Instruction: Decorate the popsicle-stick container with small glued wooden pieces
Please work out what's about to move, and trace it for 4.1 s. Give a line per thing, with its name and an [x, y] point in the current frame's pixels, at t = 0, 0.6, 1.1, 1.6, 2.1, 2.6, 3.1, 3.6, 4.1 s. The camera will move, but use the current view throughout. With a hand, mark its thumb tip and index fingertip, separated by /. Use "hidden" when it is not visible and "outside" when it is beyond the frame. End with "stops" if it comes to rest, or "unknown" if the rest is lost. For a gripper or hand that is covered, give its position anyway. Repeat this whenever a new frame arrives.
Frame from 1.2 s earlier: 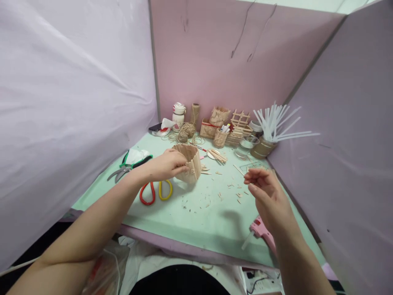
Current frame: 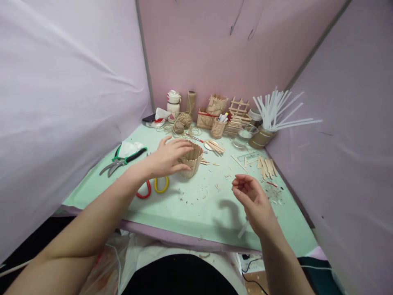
red and yellow scissors: [153, 182] [153, 182] [153, 182] [153, 182] [153, 182] [153, 182] [153, 182] [153, 182] [150, 172]
small wooden stick piece: hidden hidden hidden hidden hidden hidden [253, 161] [209, 171] [132, 188]
left hand: [189, 166]/[193, 153] [198, 202]/[197, 220] [210, 219]/[230, 227] unknown
right hand: [234, 187]/[236, 178] [211, 211]/[210, 205] [205, 221]/[195, 200] [204, 232]/[194, 189] [286, 155]/[281, 159] [251, 161]/[254, 160] [252, 161]/[253, 159] [194, 192]/[188, 189] [145, 185]/[152, 178]

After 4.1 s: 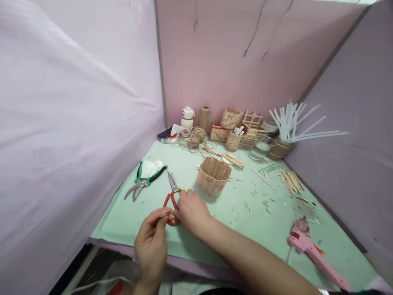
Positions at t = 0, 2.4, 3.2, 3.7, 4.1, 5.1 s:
red and yellow scissors: [175, 192] [236, 202] [230, 203] [227, 203] [225, 204] [238, 231]
small wooden stick piece: [170, 215] hidden hidden hidden hidden [205, 207]
left hand: [164, 215]/[164, 213] [196, 140]/[197, 142] [189, 131]/[188, 131] [183, 133]/[181, 133] [185, 131]/[184, 130] [205, 205]/[201, 203]
right hand: [176, 208]/[181, 199] [239, 204]/[236, 206] [231, 208]/[233, 209] [226, 209]/[227, 210] [225, 210]/[225, 210] [233, 258]/[229, 231]

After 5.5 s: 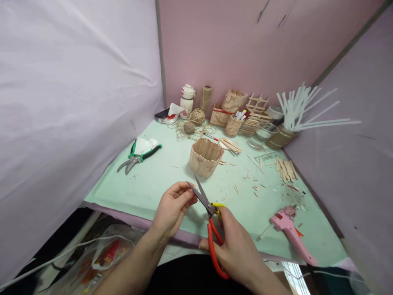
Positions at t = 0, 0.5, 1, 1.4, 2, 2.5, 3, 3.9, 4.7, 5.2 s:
red and yellow scissors: [212, 212] [210, 216] [209, 219] [211, 220] [216, 224] [218, 225] [221, 218] [217, 225] [218, 226] [222, 227]
small wooden stick piece: [192, 189] [194, 192] [194, 197] [196, 198] [200, 202] [201, 205] [201, 204] [203, 201] [205, 203] [206, 205]
left hand: [195, 189]/[193, 186] [196, 194]/[193, 193] [196, 195]/[192, 195] [198, 197]/[194, 197] [202, 200]/[197, 198] [205, 204]/[198, 204] [204, 201]/[199, 200] [206, 201]/[199, 203] [206, 199]/[201, 202] [207, 203]/[202, 206]
right hand: [206, 239]/[210, 217] [204, 244]/[210, 227] [203, 247]/[211, 235] [205, 234]/[215, 239] [210, 228]/[223, 242] [213, 233]/[225, 244] [216, 221]/[226, 238] [210, 234]/[222, 246] [212, 230]/[221, 245] [214, 240]/[228, 248]

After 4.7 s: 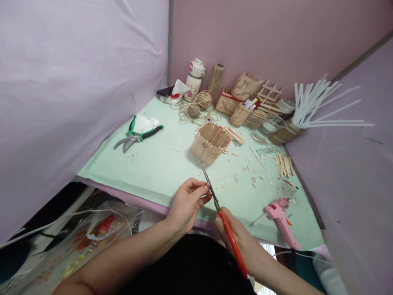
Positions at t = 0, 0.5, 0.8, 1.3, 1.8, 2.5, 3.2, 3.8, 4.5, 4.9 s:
red and yellow scissors: [219, 211] [222, 212] [227, 212] [226, 209] [226, 211] [228, 216] [228, 208] [226, 209] [231, 210] [228, 206]
left hand: [211, 185]/[204, 187] [211, 188]/[205, 191] [212, 187]/[207, 189] [212, 189]/[208, 189] [211, 190]/[203, 182] [213, 194]/[206, 185] [210, 187]/[206, 182] [210, 190]/[201, 182] [212, 191]/[205, 187] [207, 185]/[205, 183]
right hand: [214, 214]/[220, 228] [213, 223]/[226, 231] [218, 217]/[233, 228] [221, 226]/[233, 226] [219, 228]/[232, 226] [223, 224]/[233, 230] [222, 221]/[233, 225] [220, 228]/[230, 219] [228, 219]/[237, 223] [221, 215]/[232, 221]

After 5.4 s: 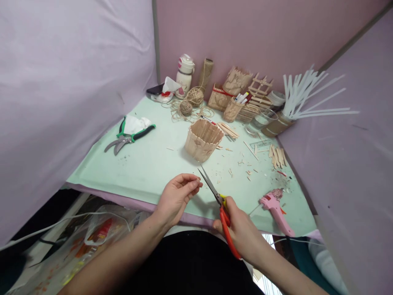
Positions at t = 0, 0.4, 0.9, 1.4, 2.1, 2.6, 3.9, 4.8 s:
red and yellow scissors: [220, 203] [217, 203] [216, 202] [219, 206] [222, 204] [219, 205] [222, 212] [235, 191]
small wooden stick piece: [200, 182] [199, 180] [200, 180] [201, 183] [201, 181] [201, 184] [204, 191] [206, 191]
left hand: [200, 181]/[196, 179] [201, 181]/[198, 181] [201, 182]/[198, 181] [203, 184]/[199, 183] [202, 182]/[198, 179] [204, 183]/[199, 181] [209, 191]/[204, 190] [208, 191]/[204, 186]
right hand: [213, 219]/[223, 216] [208, 218]/[217, 211] [206, 218]/[217, 212] [216, 216]/[221, 216] [216, 219]/[226, 215] [213, 221]/[224, 218] [218, 223]/[226, 225] [211, 194]/[218, 193]

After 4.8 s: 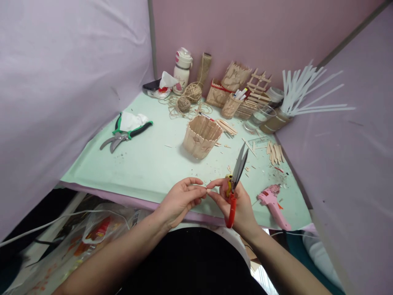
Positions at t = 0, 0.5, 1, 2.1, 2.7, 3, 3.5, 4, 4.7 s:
red and yellow scissors: [233, 188] [234, 189] [230, 191] [235, 195] [216, 194] [213, 196] [215, 199] [213, 199] [212, 199]
small wooden stick piece: [204, 188] [208, 190] [195, 179] hidden hidden hidden hidden hidden hidden
thin wooden offcut: [168, 146] [168, 146] [168, 146] [170, 147] [200, 173] [200, 174] [199, 178] [196, 178] [194, 180]
left hand: [207, 189]/[203, 184] [210, 188]/[210, 194] [197, 177]/[196, 181] [169, 145]/[169, 146] [199, 175]/[195, 174] [200, 177]/[198, 175] [198, 181]/[190, 171] [195, 181]/[186, 164] [194, 181]/[184, 168]
right hand: [210, 191]/[217, 190] [210, 191]/[216, 189] [212, 196]/[215, 195] [219, 204]/[225, 208] [208, 212]/[217, 205] [205, 212]/[216, 206] [209, 220]/[219, 212] [207, 217]/[218, 214] [199, 208]/[215, 212]

